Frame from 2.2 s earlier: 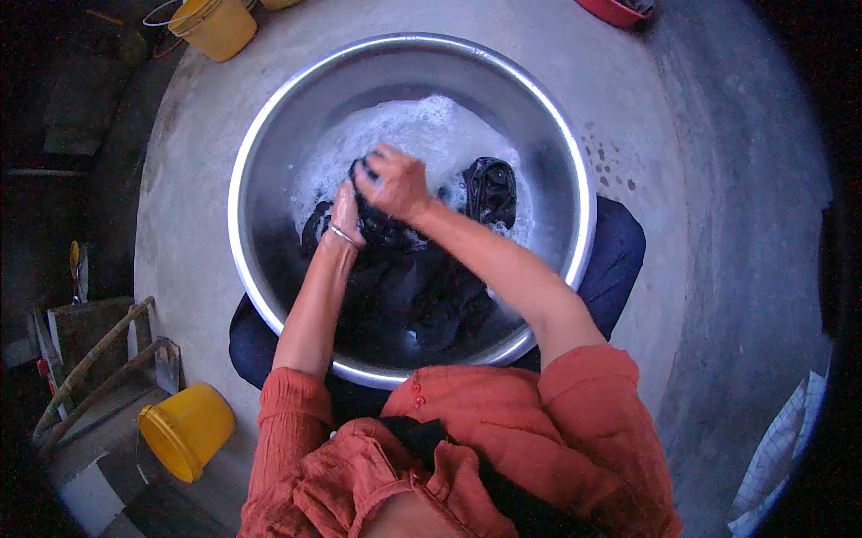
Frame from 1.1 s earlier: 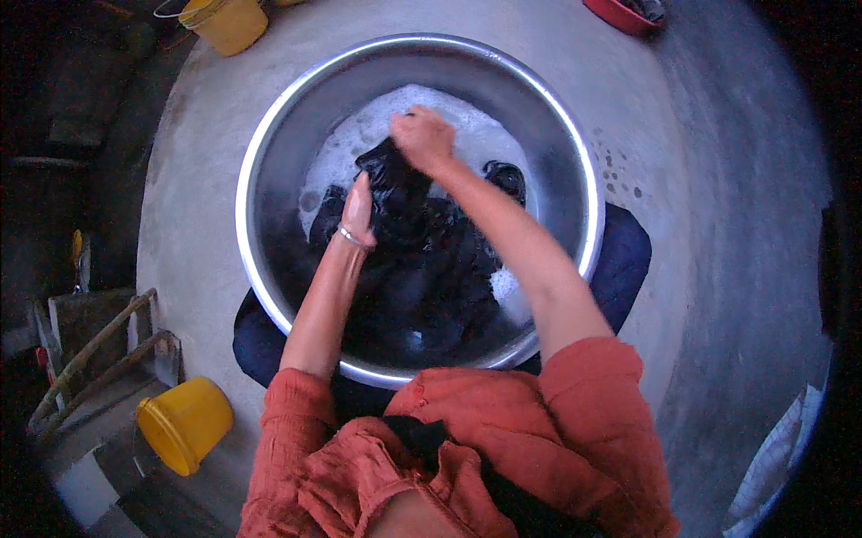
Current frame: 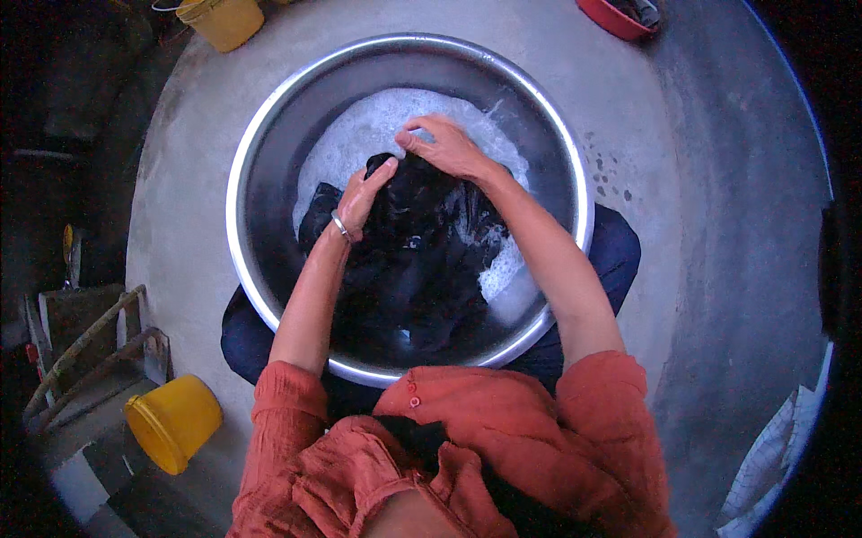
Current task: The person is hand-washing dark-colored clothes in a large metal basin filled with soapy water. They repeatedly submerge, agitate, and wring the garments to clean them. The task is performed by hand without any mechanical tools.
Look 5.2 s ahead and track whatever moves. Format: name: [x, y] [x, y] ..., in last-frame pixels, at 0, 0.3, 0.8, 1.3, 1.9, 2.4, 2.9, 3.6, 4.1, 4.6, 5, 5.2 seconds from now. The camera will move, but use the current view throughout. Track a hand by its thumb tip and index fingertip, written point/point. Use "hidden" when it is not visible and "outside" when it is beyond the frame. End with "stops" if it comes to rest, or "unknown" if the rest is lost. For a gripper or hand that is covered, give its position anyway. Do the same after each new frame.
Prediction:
black garment: [404, 231] [396, 232] [406, 214] [399, 220] [398, 239] [399, 237] [400, 230] [394, 251] [402, 232] [400, 236] [402, 230] [393, 252]
left hand: [387, 162]/[397, 170] [377, 174]/[396, 163] [377, 178]/[378, 174] [368, 194]/[365, 159] [356, 164]/[376, 165] [340, 159]/[377, 166] [362, 162]/[377, 168] [349, 180]/[360, 171] [354, 158]/[390, 166] [357, 163]/[377, 161] [349, 157]/[386, 161] [331, 160]/[362, 171]
right hand: [400, 156]/[408, 136] [418, 210]/[415, 188] [466, 109]/[483, 94] [433, 136]/[443, 116] [362, 171]/[367, 161] [378, 186]/[377, 168] [401, 142]/[409, 129] [333, 202]/[341, 195] [405, 164]/[410, 147] [370, 159]/[378, 158] [400, 161]/[408, 143] [350, 211]/[356, 198]

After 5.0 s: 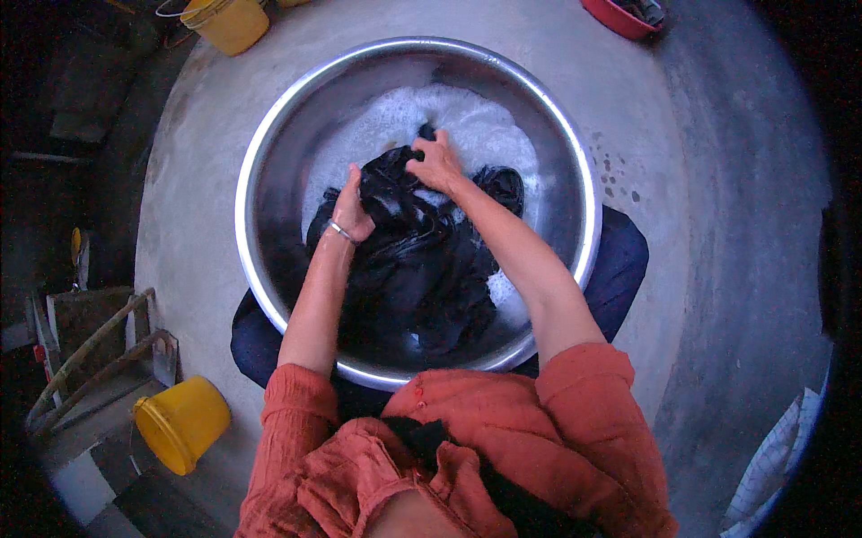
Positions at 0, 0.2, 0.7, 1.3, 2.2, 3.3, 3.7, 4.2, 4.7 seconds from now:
black garment: [409, 234] [401, 256] [412, 241] [418, 225] [405, 251] [408, 260] [411, 233] [407, 257] [410, 238]
left hand: [356, 163]/[392, 166] [338, 167]/[369, 176] [396, 164]/[393, 173] [410, 224]/[408, 189] [357, 168]/[378, 175] [373, 188]/[387, 189] [363, 165]/[392, 177] [359, 179]/[380, 178] [362, 166]/[395, 173]
right hand: [406, 166]/[414, 148] [358, 216]/[363, 203] [443, 191]/[449, 182] [442, 122]/[442, 112] [370, 209]/[374, 196] [350, 205]/[359, 205] [433, 144]/[445, 128] [354, 194]/[362, 194] [400, 180]/[403, 167]

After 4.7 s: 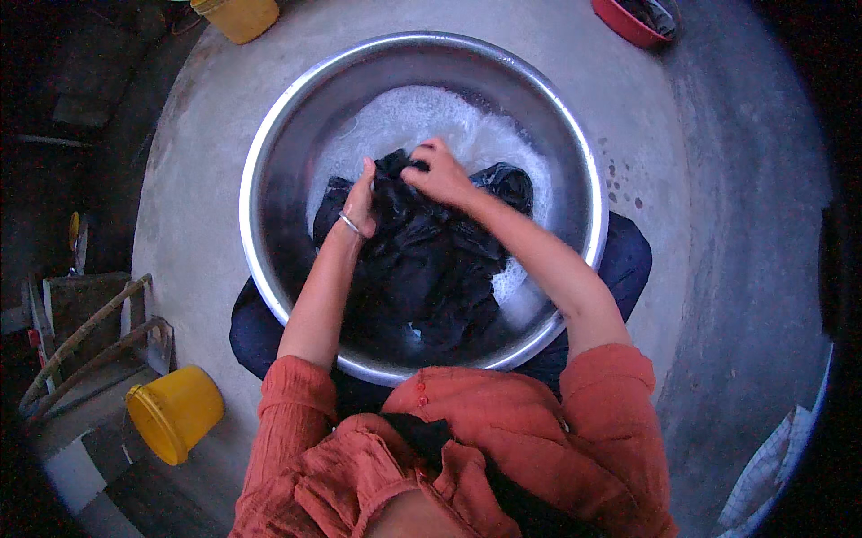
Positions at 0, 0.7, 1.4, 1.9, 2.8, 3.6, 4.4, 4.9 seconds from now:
black garment: [415, 234] [415, 225] [413, 236] [411, 264] [412, 267] [415, 228] [389, 248] [394, 220]
left hand: [369, 159]/[402, 168] [365, 164]/[389, 171] [380, 171]/[402, 178] [368, 165]/[393, 172] [361, 162]/[390, 173] [370, 182]/[369, 177] [417, 204]/[408, 182] [376, 213]/[371, 213]
right hand: [407, 174]/[411, 161] [437, 132]/[453, 119] [407, 140]/[415, 141] [362, 224]/[370, 211] [353, 228]/[364, 217] [457, 183]/[462, 178] [460, 193]/[440, 178] [497, 135]/[486, 121]

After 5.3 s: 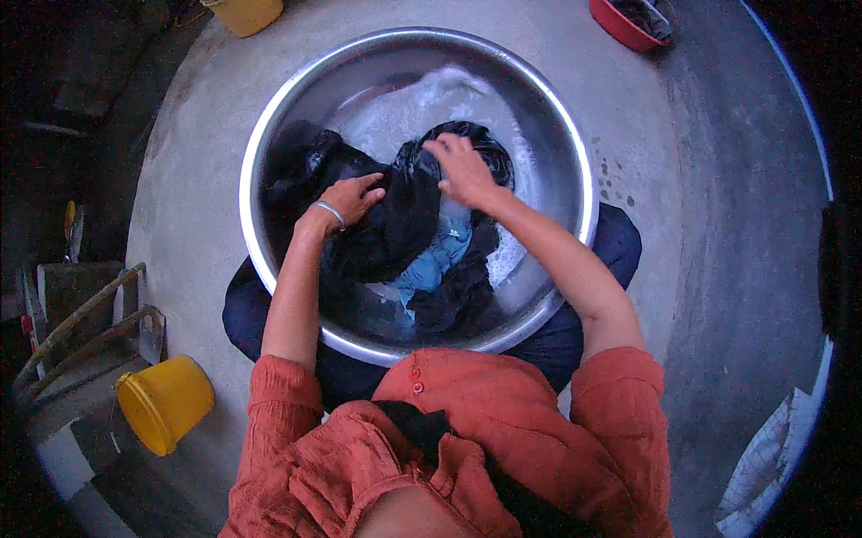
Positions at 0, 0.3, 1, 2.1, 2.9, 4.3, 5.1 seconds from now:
black garment: [384, 218] [385, 217] [383, 213] [369, 228] [382, 209] [370, 216] [377, 218]
left hand: [383, 191]/[379, 184] [398, 172]/[393, 176] [384, 189]/[403, 166] [399, 194]/[395, 144] [412, 204]/[414, 182] [376, 147]/[402, 164] [392, 157]/[415, 176]
right hand: [440, 178]/[439, 147] [409, 187]/[414, 186] [474, 180]/[465, 170] [405, 218]/[403, 217] [479, 108]/[476, 102] [390, 201]/[392, 186] [421, 184]/[426, 170]

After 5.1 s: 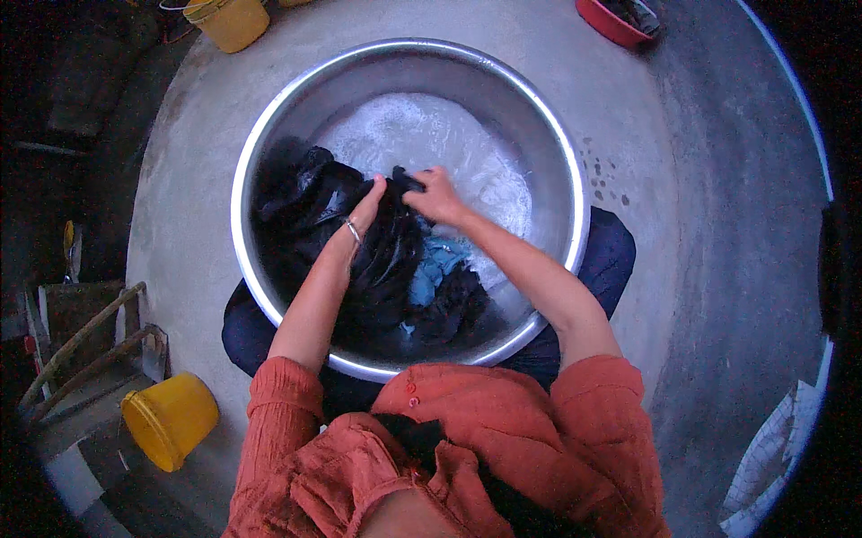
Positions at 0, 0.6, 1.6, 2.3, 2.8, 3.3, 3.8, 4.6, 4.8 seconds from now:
black garment: [366, 235] [364, 233] [368, 231] [372, 235] [358, 240] [365, 229] [347, 234] [340, 241] [338, 239]
left hand: [377, 174]/[401, 191] [411, 209]/[409, 207] [383, 178]/[405, 191] [370, 185]/[387, 186] [373, 169]/[399, 184] [396, 180]/[409, 187] [381, 181]/[397, 193] [378, 175]/[398, 187] [375, 197]/[391, 194]
right hand: [408, 199]/[411, 184] [448, 136]/[460, 137] [433, 142]/[445, 140] [394, 168]/[402, 177] [387, 206]/[392, 198] [447, 150]/[457, 150] [360, 232]/[368, 227] [364, 229]/[372, 222] [351, 231]/[361, 230]

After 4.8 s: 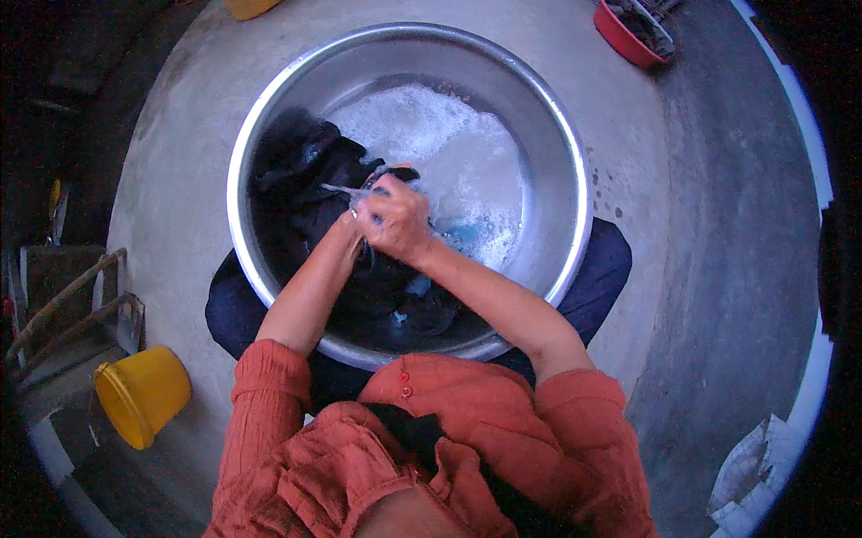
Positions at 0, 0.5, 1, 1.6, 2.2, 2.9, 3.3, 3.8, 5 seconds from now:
black garment: [343, 215] [360, 215] [351, 216] [343, 216] [360, 213] [357, 212] [354, 211] [366, 209] [364, 213]
left hand: [386, 177]/[402, 177] [393, 156]/[412, 170] [400, 173]/[405, 180] [383, 151]/[408, 167] [393, 155]/[410, 170] [407, 169]/[414, 178] [389, 156]/[408, 172] [414, 161]/[425, 176] [409, 147]/[424, 162]
right hand: [361, 208]/[370, 208] [433, 172]/[442, 159] [395, 160]/[400, 166] [373, 207]/[382, 196] [444, 156]/[458, 141] [428, 141]/[432, 148] [408, 192]/[413, 182] [443, 140]/[449, 148] [425, 205]/[420, 189]

